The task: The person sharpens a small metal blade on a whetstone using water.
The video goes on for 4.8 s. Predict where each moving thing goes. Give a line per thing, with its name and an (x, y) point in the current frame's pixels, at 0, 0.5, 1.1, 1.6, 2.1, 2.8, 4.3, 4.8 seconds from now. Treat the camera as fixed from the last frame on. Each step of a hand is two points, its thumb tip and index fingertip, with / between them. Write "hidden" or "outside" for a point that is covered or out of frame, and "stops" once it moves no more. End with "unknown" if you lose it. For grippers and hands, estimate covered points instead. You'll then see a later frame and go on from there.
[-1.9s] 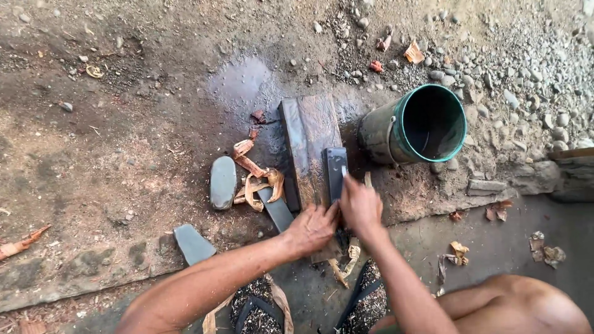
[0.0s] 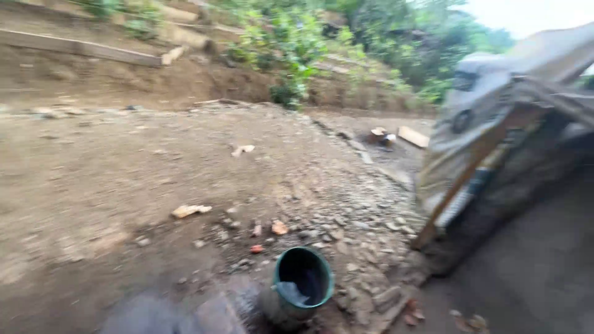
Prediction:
small metal blade: hidden hidden (254, 319) outside outside outside outside outside

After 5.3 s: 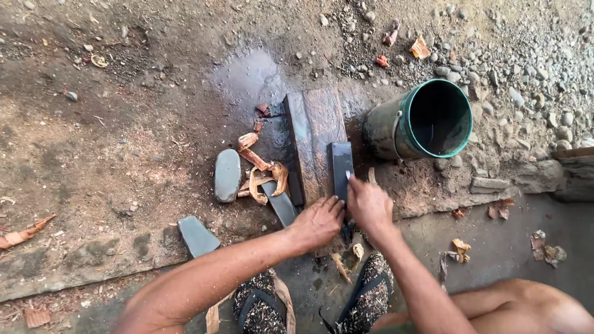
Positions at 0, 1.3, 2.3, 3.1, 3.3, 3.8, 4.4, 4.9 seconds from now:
small metal blade: (348, 174) (347, 194) (349, 152) (347, 154) (346, 181) (341, 151) (344, 147) (343, 187)
left hand: (332, 225)/(339, 208) (331, 224)/(338, 208) (330, 227)/(335, 210) (332, 225)/(336, 209) (331, 225)/(338, 207) (330, 227)/(336, 209) (333, 201)/(336, 194) (341, 186)/(342, 189)
right hand: (349, 189)/(350, 185) (350, 196)/(349, 190) (351, 169)/(351, 165) (348, 167)/(348, 169) (348, 183)/(346, 183) (343, 162)/(343, 163) (350, 156)/(345, 148) (348, 196)/(341, 193)

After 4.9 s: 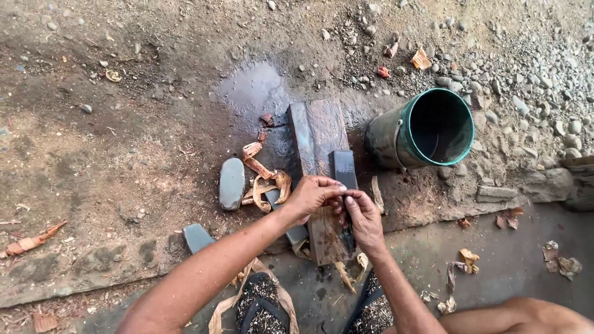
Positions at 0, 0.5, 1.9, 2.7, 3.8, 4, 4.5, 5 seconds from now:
small metal blade: (344, 190) (348, 177) (352, 196) (349, 187) (346, 195) (346, 160) (346, 163) (343, 200)
left hand: (342, 189)/(343, 192) (336, 200)/(334, 200) (333, 227)/(339, 210) (332, 226)/(338, 210) (331, 234)/(338, 216) (332, 233)/(339, 214) (331, 235)/(338, 215) (329, 237)/(333, 222)
right hand: (350, 199)/(343, 196) (353, 193)/(352, 178) (356, 198)/(353, 193) (351, 192)/(350, 189) (348, 195)/(348, 191) (348, 170)/(348, 171) (347, 179)/(347, 178) (345, 203)/(346, 197)

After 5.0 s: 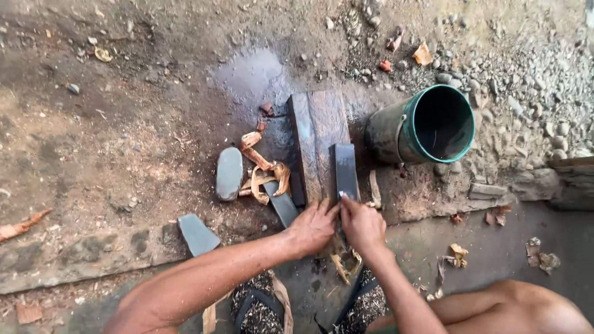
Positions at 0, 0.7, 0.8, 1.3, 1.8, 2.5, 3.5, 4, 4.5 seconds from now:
small metal blade: (342, 194) (341, 168) (340, 191) (340, 163) (338, 142) (342, 170) (346, 166) (351, 173) (348, 146)
left hand: (327, 231)/(331, 216) (323, 233)/(328, 222) (322, 234)/(323, 226) (322, 234)/(323, 226) (324, 232)/(325, 224) (336, 190)/(337, 184) (333, 218)/(333, 212) (329, 218)/(334, 207) (328, 218)/(338, 202)
right hand: (344, 197)/(344, 191) (341, 178)/(340, 179) (342, 192)/(341, 190) (340, 171)/(340, 170) (340, 157)/(340, 158) (351, 183)/(343, 178) (351, 178)/(350, 167) (352, 182)/(351, 180) (350, 157)/(350, 154)

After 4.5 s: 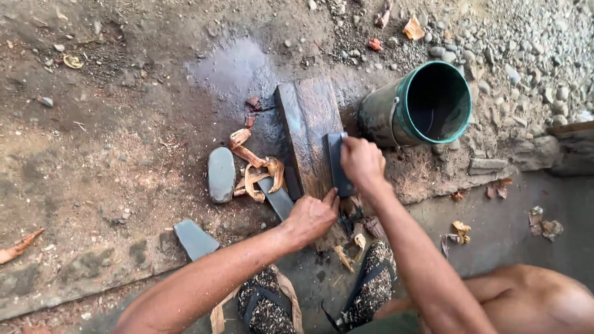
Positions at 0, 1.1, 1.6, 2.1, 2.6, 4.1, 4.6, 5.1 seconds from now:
small metal blade: (343, 135) (345, 150) (344, 133) (341, 169) (339, 179) (332, 159) (335, 177) (365, 167)
left hand: (326, 210)/(335, 193) (324, 213)/(330, 194) (323, 215)/(330, 195) (322, 212)/(328, 195) (323, 212)/(329, 190) (319, 210)/(329, 189) (320, 208)/(330, 186) (340, 190)/(341, 182)
right hand: (346, 147)/(346, 143) (347, 164)/(346, 160) (344, 151)/(344, 149) (344, 178)/(343, 173) (340, 181)/(341, 179) (334, 170)/(334, 163) (335, 177)/(335, 173) (380, 178)/(376, 177)

